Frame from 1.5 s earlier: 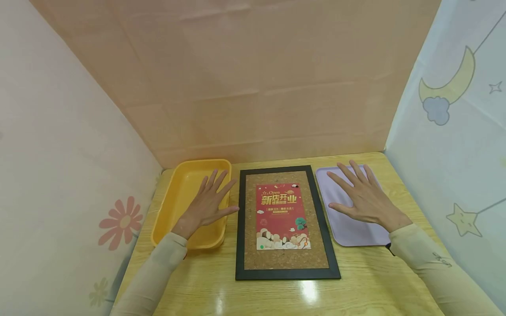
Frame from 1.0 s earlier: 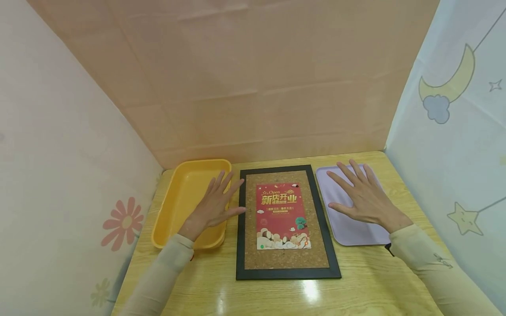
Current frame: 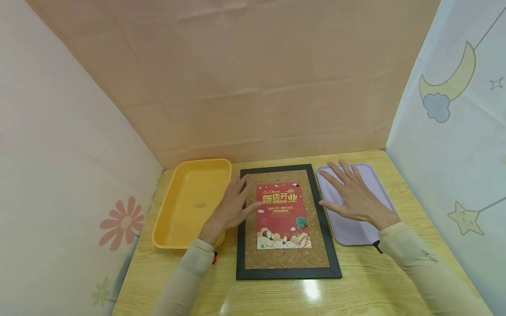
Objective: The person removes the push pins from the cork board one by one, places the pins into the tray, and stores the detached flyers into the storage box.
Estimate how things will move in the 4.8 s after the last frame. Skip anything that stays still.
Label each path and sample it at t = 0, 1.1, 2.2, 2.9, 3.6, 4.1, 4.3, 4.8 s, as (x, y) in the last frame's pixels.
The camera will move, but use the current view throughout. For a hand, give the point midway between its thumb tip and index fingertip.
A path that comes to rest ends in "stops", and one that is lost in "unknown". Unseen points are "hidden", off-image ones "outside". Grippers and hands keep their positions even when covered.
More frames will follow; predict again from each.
left hand: (261, 193) (268, 205) (266, 211) stops
right hand: (326, 188) (314, 182) (305, 183) (302, 184) stops

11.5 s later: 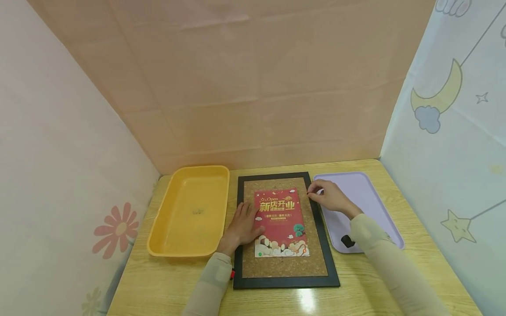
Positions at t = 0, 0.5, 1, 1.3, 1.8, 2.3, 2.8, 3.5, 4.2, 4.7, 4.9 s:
black push pin: (308, 194) (322, 190) (325, 189) stops
right hand: (314, 197) (329, 192) (332, 191) (332, 190) (331, 189) (331, 188) (332, 187) (332, 187) (332, 192) (323, 213) (319, 220)

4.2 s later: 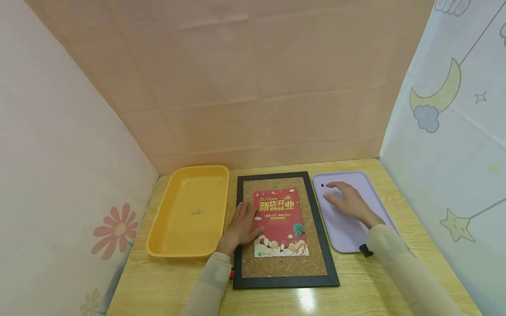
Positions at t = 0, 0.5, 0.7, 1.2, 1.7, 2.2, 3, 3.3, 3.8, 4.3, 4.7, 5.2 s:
right hand: (332, 192) (322, 213) (318, 220) (310, 236) (306, 249) (308, 253) stops

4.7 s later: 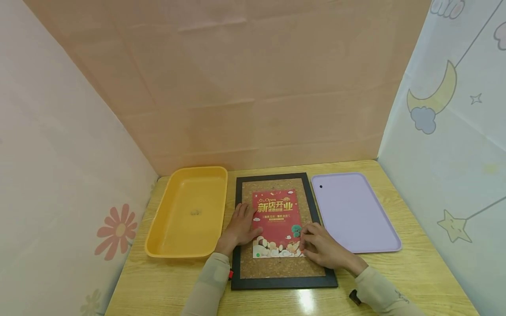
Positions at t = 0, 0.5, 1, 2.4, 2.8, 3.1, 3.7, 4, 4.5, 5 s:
pink push pin: (302, 251) (302, 251) (302, 252) (303, 252) (304, 249) (305, 244) (313, 232) (316, 228) (326, 215) (333, 201)
right hand: (307, 256) (308, 256) (307, 256) (309, 257) (309, 254) (310, 247) (319, 235) (323, 232) (333, 219) (340, 204)

